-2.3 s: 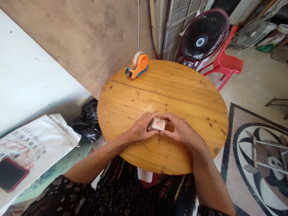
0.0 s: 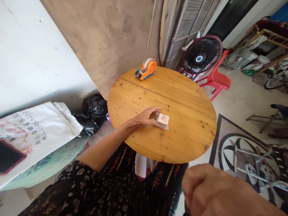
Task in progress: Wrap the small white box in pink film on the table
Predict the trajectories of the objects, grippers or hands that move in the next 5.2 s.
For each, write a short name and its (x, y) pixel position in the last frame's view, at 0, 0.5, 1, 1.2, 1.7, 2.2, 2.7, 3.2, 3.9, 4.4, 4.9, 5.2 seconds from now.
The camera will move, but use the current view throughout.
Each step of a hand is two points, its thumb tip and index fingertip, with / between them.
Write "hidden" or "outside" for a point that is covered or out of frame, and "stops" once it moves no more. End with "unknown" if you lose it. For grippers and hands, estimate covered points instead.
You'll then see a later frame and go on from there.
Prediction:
left hand: (157, 123)/(162, 108) (157, 123)/(163, 109) (160, 124)/(164, 111) (160, 125)/(165, 114) (160, 123)/(165, 117) (158, 126)/(163, 108) (157, 124)/(163, 109) (156, 121)/(162, 116) (156, 122)/(162, 112) stops

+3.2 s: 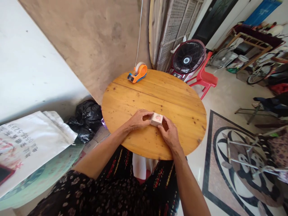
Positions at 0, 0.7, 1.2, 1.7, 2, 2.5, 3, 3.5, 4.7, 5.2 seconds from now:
left hand: (150, 121)/(156, 116) (150, 122)/(155, 112) (149, 121)/(154, 111) (151, 122)/(156, 111) (152, 123)/(156, 111) (152, 122)/(155, 112) (152, 122)/(155, 113) (155, 119)/(154, 111) (155, 126)/(157, 109) (154, 129)/(157, 112)
right hand: (159, 125)/(162, 116) (158, 126)/(164, 114) (159, 127)/(165, 114) (158, 126)/(163, 114) (164, 124)/(165, 117) (161, 117)/(160, 115) (156, 117)/(156, 119) (159, 115)/(158, 117) (165, 108)/(165, 110) (169, 100)/(168, 102)

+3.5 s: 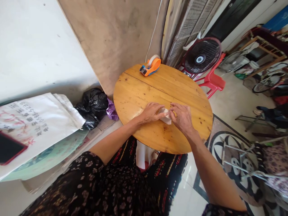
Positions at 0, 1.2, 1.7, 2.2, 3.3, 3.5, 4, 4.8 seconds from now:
pink bubble film sheet: (166, 118) (169, 117) (170, 113) (171, 111) (170, 106) (167, 111) (167, 114) (167, 122)
left hand: (167, 115)/(166, 107) (166, 121)/(170, 106) (163, 124)/(168, 108) (166, 126)/(169, 115) (164, 115)/(167, 104) (158, 111)/(163, 103) (157, 110)/(162, 106) (157, 110)/(160, 109)
right hand: (171, 111)/(169, 113) (179, 105)/(177, 107) (181, 98)/(179, 100) (178, 95)/(179, 97) (172, 120)/(166, 115) (175, 119)/(172, 113) (175, 119)/(171, 115) (178, 122)/(174, 116)

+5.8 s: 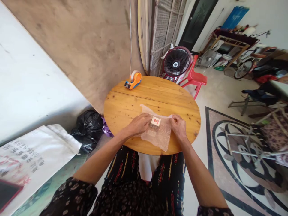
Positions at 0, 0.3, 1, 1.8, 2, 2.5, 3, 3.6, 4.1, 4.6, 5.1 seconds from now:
small white box with red logo: (155, 123) (155, 123) (155, 123) (155, 123) (156, 122) (166, 121) (183, 115) stops
pink bubble film sheet: (157, 128) (161, 126) (157, 121) (151, 125) (150, 125) (153, 127) (155, 128) (153, 127) stops
left hand: (147, 122)/(152, 124) (153, 119)/(156, 121) (150, 121)/(156, 109) (149, 128)/(156, 114) (149, 127)/(156, 115) (154, 129)/(156, 112) (155, 132)/(157, 112) (155, 132)/(156, 112) (153, 122)/(155, 112) (152, 121)/(157, 116) (150, 121)/(154, 114)
right hand: (171, 117)/(169, 121) (174, 121)/(173, 122) (166, 120)/(164, 111) (161, 125)/(160, 113) (158, 129)/(159, 115) (166, 125)/(167, 117) (183, 121)/(190, 115) (159, 121)/(157, 114) (160, 116)/(159, 111) stops

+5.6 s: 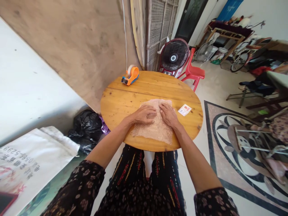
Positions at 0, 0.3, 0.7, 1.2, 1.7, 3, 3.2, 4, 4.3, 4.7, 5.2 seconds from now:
small white box with red logo: (184, 110) (184, 110) (184, 110) (184, 110) (183, 110) (157, 117) stops
left hand: (153, 122)/(157, 114) (153, 124)/(157, 113) (154, 126)/(157, 115) (154, 125)/(157, 113) (155, 125)/(158, 113) (154, 125)/(157, 113) (148, 120)/(158, 111) (148, 117)/(158, 106) (148, 113)/(156, 105) (147, 110)/(151, 106) (154, 107)/(160, 106)
right hand: (161, 111)/(159, 106) (161, 111)/(159, 106) (163, 110)/(162, 105) (163, 111)/(162, 106) (177, 109)/(179, 103) (156, 121)/(154, 108) (156, 122)/(156, 108) (161, 111)/(157, 106) (163, 103)/(163, 99) (165, 102)/(165, 99) (160, 105)/(157, 103)

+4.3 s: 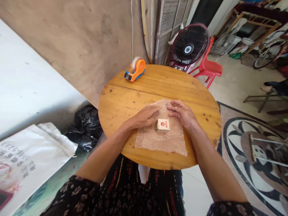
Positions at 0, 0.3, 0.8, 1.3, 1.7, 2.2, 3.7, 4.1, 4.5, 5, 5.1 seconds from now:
small white box with red logo: (163, 125) (163, 125) (163, 125) (163, 125) (164, 119) stops
pink bubble film sheet: (162, 129) (161, 127) (162, 130) (161, 128) (161, 129) (160, 129) (160, 130) (159, 127) (159, 119) (159, 115) (160, 116)
left hand: (153, 119)/(163, 110) (152, 115)/(157, 110) (161, 115)/(168, 112) (153, 120)/(162, 105) (154, 130)/(162, 109) (155, 133)/(161, 109) (155, 133)/(163, 116) (156, 128)/(163, 114) (154, 122)/(164, 114) (159, 123)/(163, 112) (161, 123)/(164, 113)
right hand: (173, 108)/(172, 103) (175, 107)/(175, 103) (168, 111)/(165, 107) (170, 129)/(164, 109) (165, 128)/(161, 114) (163, 128)/(161, 114) (170, 140)/(165, 121) (168, 150)/(163, 138) (170, 130)/(167, 130) (169, 118)/(168, 119) (169, 118)/(169, 120)

